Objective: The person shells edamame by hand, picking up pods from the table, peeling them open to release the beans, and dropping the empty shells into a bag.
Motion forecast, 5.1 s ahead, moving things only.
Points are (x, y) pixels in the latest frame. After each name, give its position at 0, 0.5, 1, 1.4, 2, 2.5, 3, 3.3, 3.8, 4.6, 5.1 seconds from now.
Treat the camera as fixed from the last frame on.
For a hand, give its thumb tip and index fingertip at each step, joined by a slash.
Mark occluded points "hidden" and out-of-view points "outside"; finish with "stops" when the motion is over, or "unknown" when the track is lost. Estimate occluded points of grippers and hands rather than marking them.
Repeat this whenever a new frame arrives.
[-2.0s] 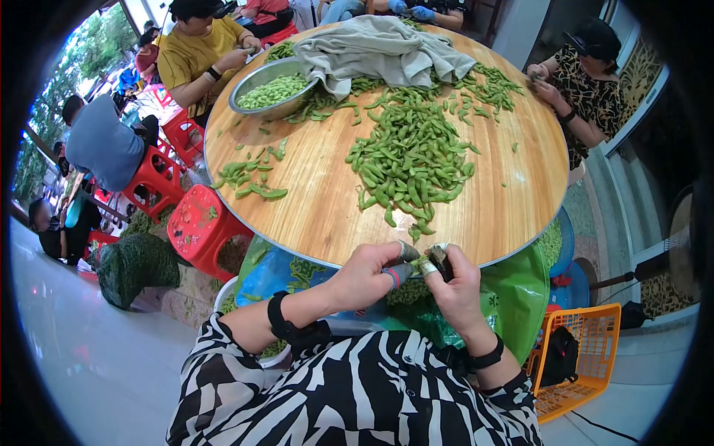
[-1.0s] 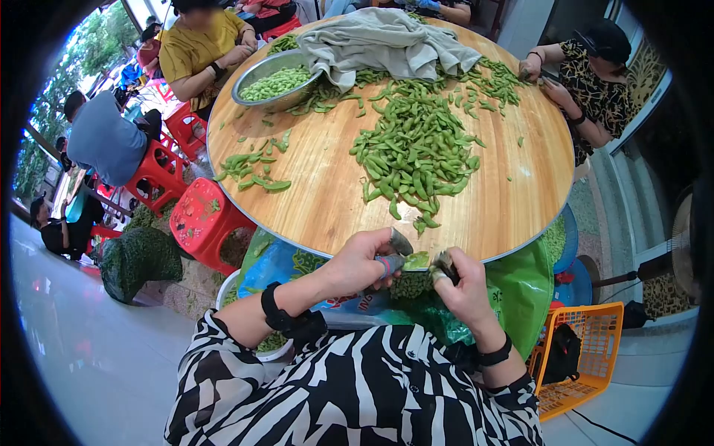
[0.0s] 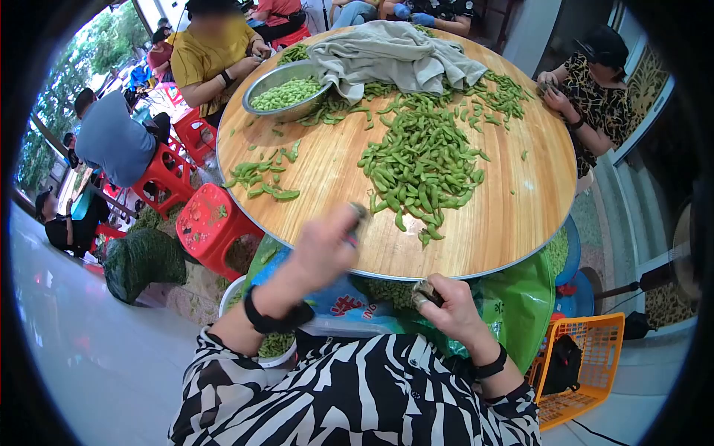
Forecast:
small knife with cream handle: (433, 297) (451, 305) (446, 310) (447, 312) (453, 311) (454, 313) (454, 305) (456, 273) (433, 285) (458, 284) (481, 288)
green edamame pod: hidden hidden (433, 251) (433, 258) (436, 264) (435, 263) (441, 261) (440, 263) (418, 270) hidden hidden
left hand: (354, 234)/(360, 223) (366, 204)/(375, 198) (430, 262)/(431, 239) (428, 267)/(427, 244) (427, 266)/(426, 246) (427, 270)/(433, 257) (430, 254)/(432, 261) (432, 259)/(434, 267) (413, 276)/(412, 280) (246, 175)/(242, 168) (326, 160)/(325, 151)
right hand: (419, 300)/(429, 295) (443, 278)/(437, 275) (451, 274)/(434, 250) (452, 277)/(433, 252) (450, 276)/(434, 254) (450, 274)/(434, 254) (452, 273)/(444, 250) (434, 272)/(447, 257) (423, 289)/(434, 265) (447, 283)/(453, 274) (426, 263)/(431, 259)

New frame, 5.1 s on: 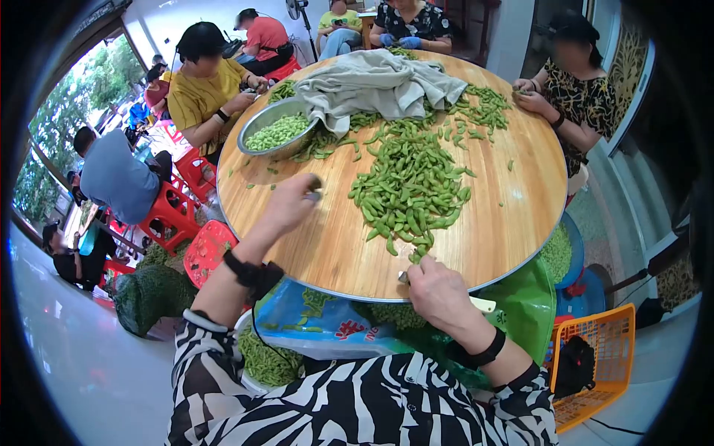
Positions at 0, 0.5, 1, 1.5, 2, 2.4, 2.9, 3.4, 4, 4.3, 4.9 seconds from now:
small knife with cream handle: (473, 302) (460, 312) (447, 322) (447, 319) (439, 321) (439, 318) (452, 313) (453, 307) (437, 313) (438, 315) (445, 320)
green edamame pod: hidden hidden hidden (419, 262) (424, 268) (422, 273) (330, 245) (249, 219) stops
green edamame pod: hidden hidden hidden hidden hidden hidden hidden (370, 229) (419, 263) (420, 262) (423, 271)
left hand: (317, 194)/(316, 186) (375, 233)/(375, 230) (394, 270)/(400, 259) (412, 262)/(413, 253) (422, 272)/(417, 250) (416, 270)/(413, 250) (375, 274)/(384, 262) (349, 240)/(364, 229) (416, 272)/(422, 254) (419, 270)/(423, 253) (415, 285)/(426, 269)
right hand: (418, 283)/(421, 279) (425, 312)/(420, 295) (450, 283)/(433, 273) (449, 282)/(430, 270) (440, 286)/(425, 265) (435, 286)/(421, 266) (449, 293)/(443, 273) (446, 267)/(434, 258) (438, 277)/(421, 255) (440, 281)/(425, 259) (443, 280)/(423, 265)

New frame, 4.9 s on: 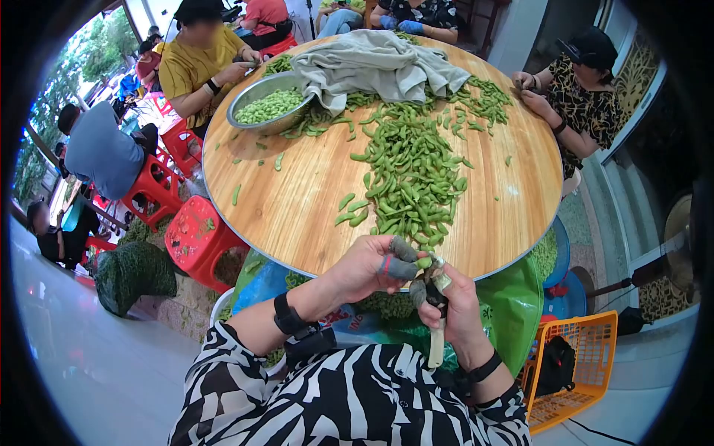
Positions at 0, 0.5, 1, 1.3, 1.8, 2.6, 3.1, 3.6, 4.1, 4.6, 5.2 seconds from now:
small knife with cream handle: (438, 314) (435, 314) (437, 296) (435, 288) (421, 295) (430, 319) (426, 320) (428, 318) (429, 309) (431, 312) (436, 311)
green edamame pod: (423, 263) (420, 263) (416, 274) (414, 275) (402, 294) (257, 187) stops
green edamame pod: hidden hidden hidden hidden hidden hidden hidden (364, 213) (389, 233) (421, 258) (420, 265)
left hand: (410, 276)/(421, 260) (411, 273)/(410, 263) (406, 272)/(407, 272) (405, 275)/(407, 276) (401, 307)/(400, 310) (331, 220)/(330, 212) (357, 225)/(368, 219) (353, 219)/(360, 210) (388, 232)/(391, 223) (416, 264)/(422, 255) (408, 266)/(418, 263)
right hand: (439, 273)/(418, 256) (436, 278)/(416, 261) (416, 279)/(418, 259) (415, 289)/(418, 268) (414, 308)/(406, 289) (422, 297)/(408, 286) (419, 290)/(401, 279) (421, 288)/(405, 277) (431, 276)/(416, 254) (433, 280)/(422, 251) (433, 279)/(419, 258)

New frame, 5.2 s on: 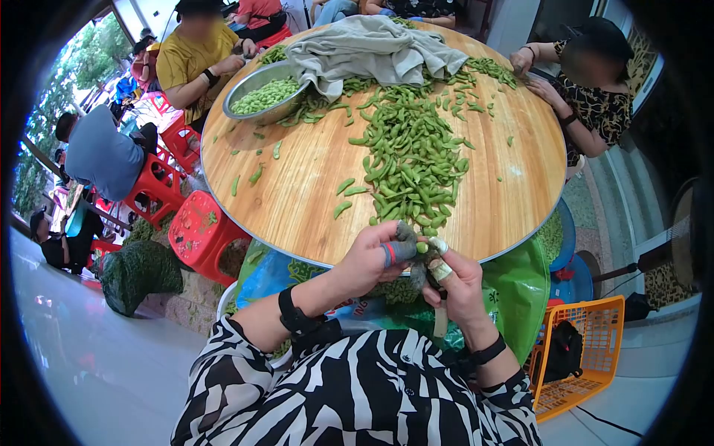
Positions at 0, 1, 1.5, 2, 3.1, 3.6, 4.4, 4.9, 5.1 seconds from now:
small knife with cream handle: (440, 294) (440, 300) (439, 303) (438, 304) (454, 288) (453, 284) (436, 297) stops
green edamame pod: (422, 248) (415, 256) (419, 257) (416, 261) (412, 298) (269, 169) stops
green edamame pod: (341, 209) (341, 209) (341, 209) (341, 209) (341, 209) (345, 205) (422, 243) (421, 249) (424, 252)
left hand: (410, 249)/(420, 245) (413, 260)/(417, 252) (414, 260)/(420, 252) (411, 257)/(417, 250) (402, 302)/(407, 291) (339, 212)/(341, 201) (417, 249)/(413, 220) stops
right hand: (435, 262)/(421, 241) (430, 273)/(421, 269) (435, 269)/(419, 248) (430, 271)/(417, 248) (449, 253)/(441, 238) (454, 254)/(441, 240) (436, 259)/(420, 237) (437, 264)/(422, 242) (436, 265)/(422, 244)

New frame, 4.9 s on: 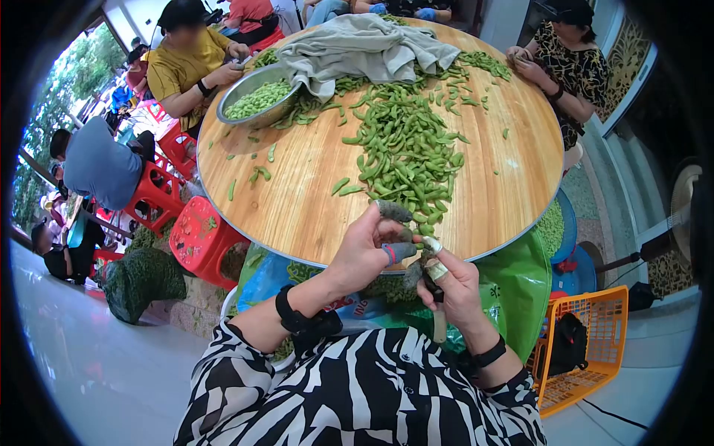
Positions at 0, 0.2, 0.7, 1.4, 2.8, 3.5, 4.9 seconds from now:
green edamame pod: (416, 245) (419, 248) (415, 250) (419, 260) hidden (237, 194) (237, 194)
green edamame pod: (339, 185) (339, 185) (339, 185) (339, 185) (339, 185) hidden (418, 242)
left hand: (413, 249)/(406, 215) (410, 248)/(404, 218) (406, 257)/(413, 238) (410, 258)/(409, 264) (280, 198)/(287, 181) (363, 210)/(364, 201) (408, 242)/(414, 227)
right hand: (434, 260)/(418, 239) (433, 261)/(418, 240) (433, 260)/(413, 241) (426, 263)/(421, 253) (427, 271)/(419, 268) (428, 250)/(411, 232) (436, 251)/(417, 233)

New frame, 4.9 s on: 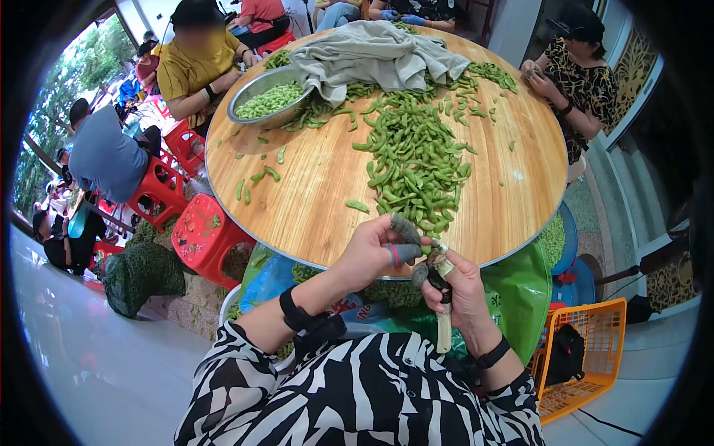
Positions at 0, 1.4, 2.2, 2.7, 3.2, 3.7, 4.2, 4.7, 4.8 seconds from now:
small knife with cream handle: (444, 301) (451, 267) (422, 291) (434, 303) (430, 303) (432, 303) (438, 303) stops
green edamame pod: (425, 250) (420, 269) (319, 223) (266, 198) stops
green edamame pod: (357, 205) (357, 205) (357, 205) (353, 209) (382, 228) (417, 250) (413, 257) (412, 261) (418, 254)
left hand: (416, 249)/(422, 235) (406, 276)/(417, 261) (326, 204)/(330, 192) (350, 217)/(354, 204) (404, 255)/(410, 245) (409, 257)/(406, 233) (404, 258)/(401, 233) (410, 259)/(407, 246) (407, 265)/(412, 248)
right hand: (442, 258)/(424, 241) (433, 269)/(436, 258) (407, 300)/(416, 294) (427, 275)/(408, 261) (427, 268)/(412, 247) (431, 267)/(412, 244) (429, 270)/(409, 247) (433, 271)/(412, 254) (437, 266)/(416, 250)

